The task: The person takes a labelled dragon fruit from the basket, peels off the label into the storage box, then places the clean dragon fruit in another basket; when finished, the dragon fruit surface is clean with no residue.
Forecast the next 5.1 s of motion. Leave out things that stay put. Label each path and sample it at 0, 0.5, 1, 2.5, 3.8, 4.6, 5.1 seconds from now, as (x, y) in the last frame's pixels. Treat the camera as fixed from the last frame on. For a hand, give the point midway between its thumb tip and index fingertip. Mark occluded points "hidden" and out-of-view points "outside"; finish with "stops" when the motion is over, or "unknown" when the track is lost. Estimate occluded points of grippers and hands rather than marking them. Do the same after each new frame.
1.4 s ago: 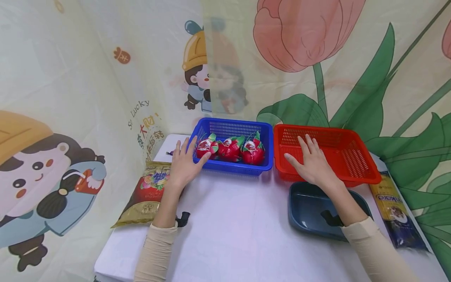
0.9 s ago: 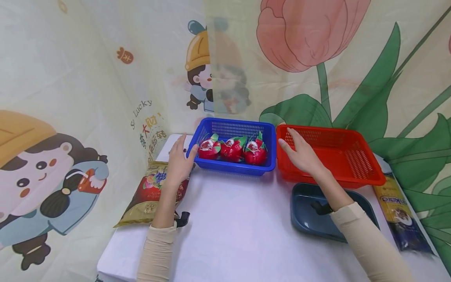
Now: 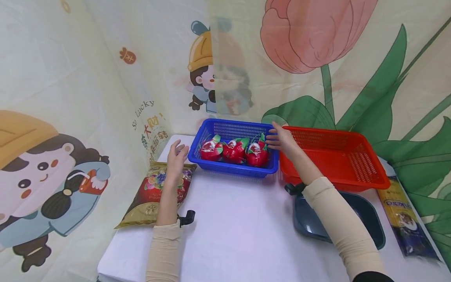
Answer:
red dragon fruit with green tips: (257, 155) (257, 155) (257, 155) (258, 147) (265, 189) (257, 215) (251, 212)
red and white fruit label: (254, 149) (254, 149) (253, 152) (254, 146) (264, 193) (256, 218) (249, 213)
left hand: (181, 143) (184, 151) stops
right hand: (271, 126) (266, 128) (267, 130) (266, 122) (277, 163) (266, 188) (260, 187)

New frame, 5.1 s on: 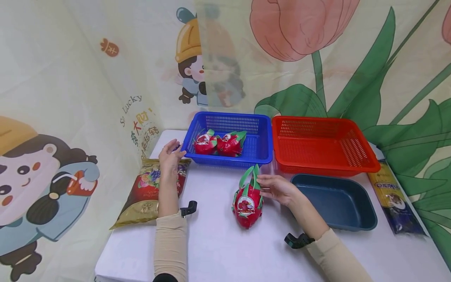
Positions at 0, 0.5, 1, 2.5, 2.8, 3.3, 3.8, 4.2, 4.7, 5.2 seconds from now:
red dragon fruit with green tips: (247, 204) (249, 204) (250, 201) (249, 193) (249, 196) (249, 202) (248, 202) stops
red and white fruit label: (245, 205) (250, 204) (250, 199) (249, 186) (249, 189) (251, 200) (249, 199) (250, 199) (252, 199) (264, 183)
left hand: (178, 145) (178, 145) (179, 145) (239, 175) (244, 176) (243, 180) (242, 180) (240, 178) stops
right hand: (255, 179) (254, 179) (255, 175) (263, 171) (261, 172) (257, 181) (253, 186) (253, 187) (254, 187) (266, 174)

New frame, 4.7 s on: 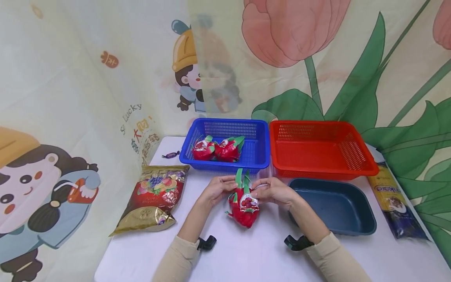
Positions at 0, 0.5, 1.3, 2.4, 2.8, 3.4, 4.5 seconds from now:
red and white fruit label: (249, 204) (261, 187) (288, 183) (301, 197) (299, 202) stops
right hand: (250, 192) (263, 178) (293, 172) (303, 187) (302, 194) (305, 196) (300, 185)

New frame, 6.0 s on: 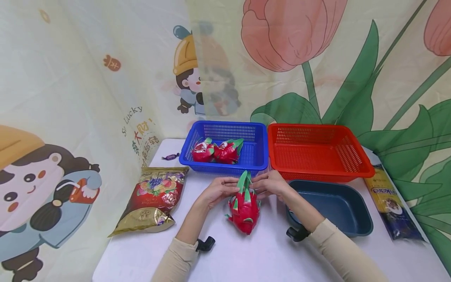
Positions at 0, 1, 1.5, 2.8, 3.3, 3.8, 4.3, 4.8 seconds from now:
red dragon fruit with green tips: (244, 210) (271, 212) (301, 186) hidden hidden hidden (333, 157) (334, 156)
left hand: (239, 185) (246, 176) (258, 176) (275, 169) (276, 169) (276, 170) (277, 172) (258, 179)
right hand: (250, 184) (275, 182) (310, 157) unknown

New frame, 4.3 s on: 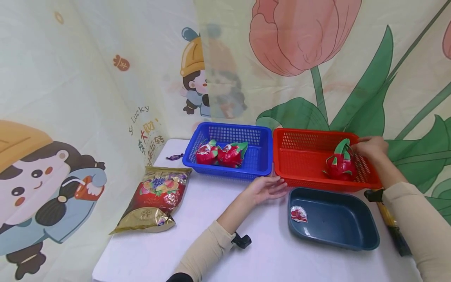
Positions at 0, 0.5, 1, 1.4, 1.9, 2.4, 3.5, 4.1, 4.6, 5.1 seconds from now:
red dragon fruit with green tips: (231, 155) (231, 155) (231, 155) (231, 155) (231, 155) (229, 155) (230, 155) (233, 151) (237, 148) (245, 149)
left hand: (280, 178) (260, 184) (228, 179) (204, 171) (190, 163) stops
right hand: (357, 144) (339, 131) (290, 135) (260, 141) (243, 148) (240, 146) (237, 148) (239, 144) (246, 138) (255, 139)

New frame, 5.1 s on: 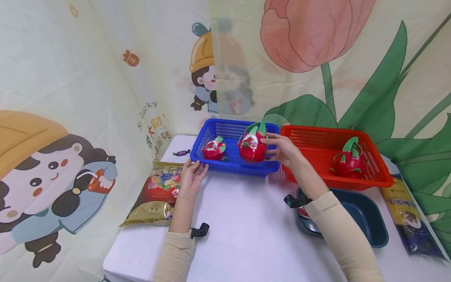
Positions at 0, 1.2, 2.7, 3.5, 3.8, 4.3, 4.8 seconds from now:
red dragon fruit with green tips: (253, 146) (264, 186) (260, 207) (266, 206) stops
left hand: (195, 159) (194, 159) (204, 162) (245, 180) (254, 184) stops
right hand: (263, 136) (275, 175) (267, 196) (278, 187) (277, 190) (274, 194) (273, 196)

